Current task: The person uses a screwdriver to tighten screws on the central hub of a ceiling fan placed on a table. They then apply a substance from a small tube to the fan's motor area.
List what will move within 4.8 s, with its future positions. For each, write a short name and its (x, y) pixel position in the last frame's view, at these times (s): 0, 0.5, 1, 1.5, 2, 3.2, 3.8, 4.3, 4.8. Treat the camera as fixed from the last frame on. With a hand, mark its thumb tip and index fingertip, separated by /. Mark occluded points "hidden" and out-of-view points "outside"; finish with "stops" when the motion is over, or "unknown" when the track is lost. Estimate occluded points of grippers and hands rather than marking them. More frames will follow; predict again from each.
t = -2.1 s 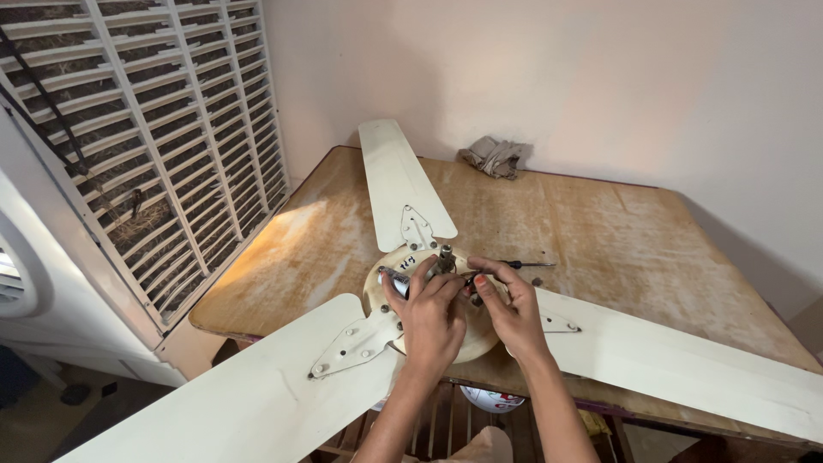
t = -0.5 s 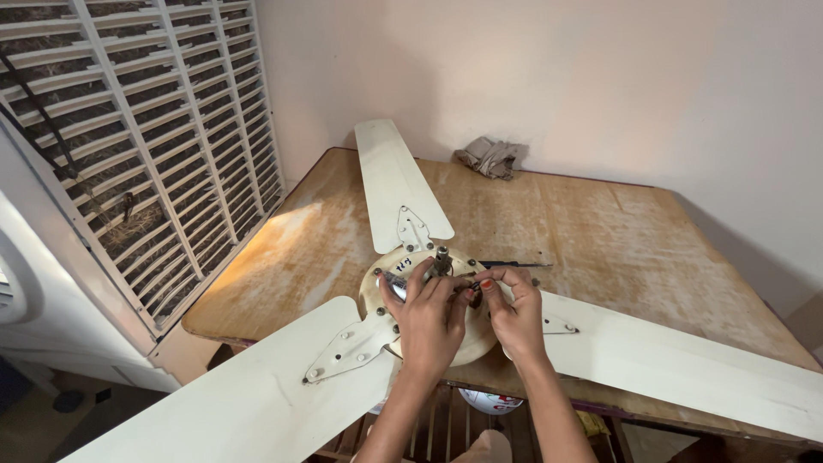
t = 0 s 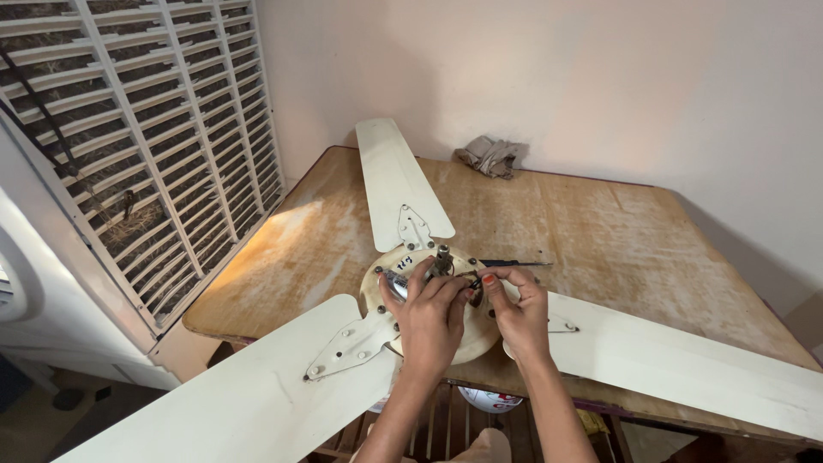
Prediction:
silver cylindrical capacitor: (397, 286) (397, 286) (393, 284) (400, 294) (416, 307) (425, 298) (437, 289) (457, 279) (447, 305)
left hand: (463, 295)/(465, 283) (462, 297)/(464, 283) (456, 293)/(458, 276) (396, 300)/(368, 269) (412, 322)/(392, 289) (404, 309)/(393, 273) (420, 304)/(409, 287) (439, 306)/(435, 294) (426, 321)/(430, 288)
right hand: (484, 276)/(482, 275) (480, 280)/(477, 270) (474, 282)/(472, 281) (473, 285)/(486, 266) (438, 326)/(437, 295) (438, 314)/(442, 281) (443, 308)/(456, 278) (458, 298)/(473, 271) (455, 321)/(456, 289)

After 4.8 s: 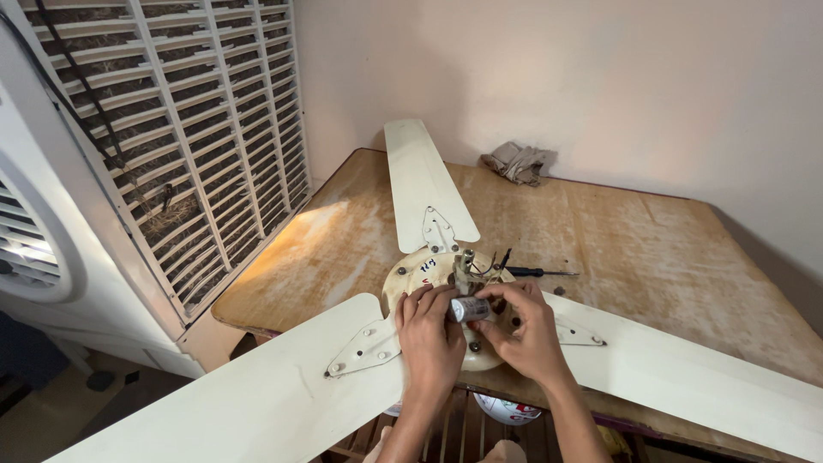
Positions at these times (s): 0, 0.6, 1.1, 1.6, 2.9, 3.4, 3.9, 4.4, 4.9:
silver cylindrical capacitor: (471, 309) (465, 308) (467, 308) (469, 306) (477, 294) (479, 293) (486, 293) (487, 290) (479, 300)
left hand: (449, 323)/(454, 291) (441, 324)/(449, 280) (444, 324)/(453, 281) (471, 322)/(457, 281) (440, 272)/(448, 275) (434, 286)/(456, 271) (438, 290)/(461, 269) (440, 289)/(466, 271) (452, 284)/(466, 272)
right hand: (478, 325)/(481, 293) (475, 325)/(471, 292) (483, 324)/(475, 294) (493, 319)/(479, 289) (482, 314)/(490, 285) (489, 308)/(497, 281) (498, 308)/(495, 277) (496, 304)/(497, 276) (494, 311)/(492, 283)

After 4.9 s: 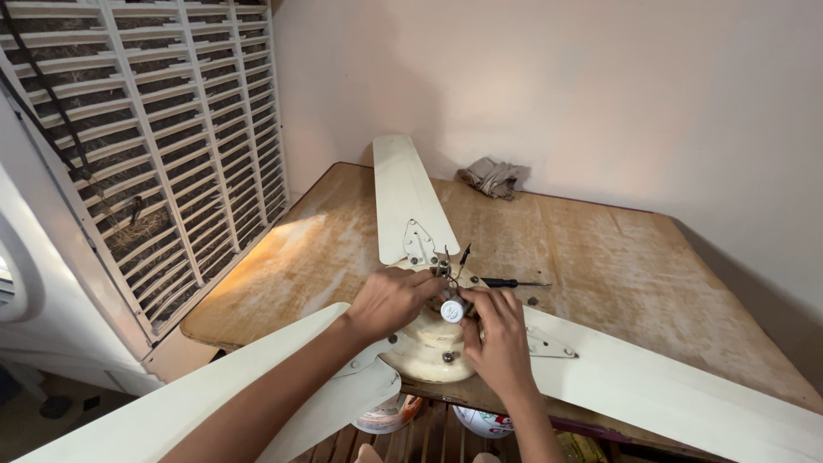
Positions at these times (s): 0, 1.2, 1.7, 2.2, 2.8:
left hand: (427, 294)/(441, 283) (420, 308)/(455, 290) (430, 311)/(458, 290) (430, 304)/(456, 291) (438, 305)/(451, 292)

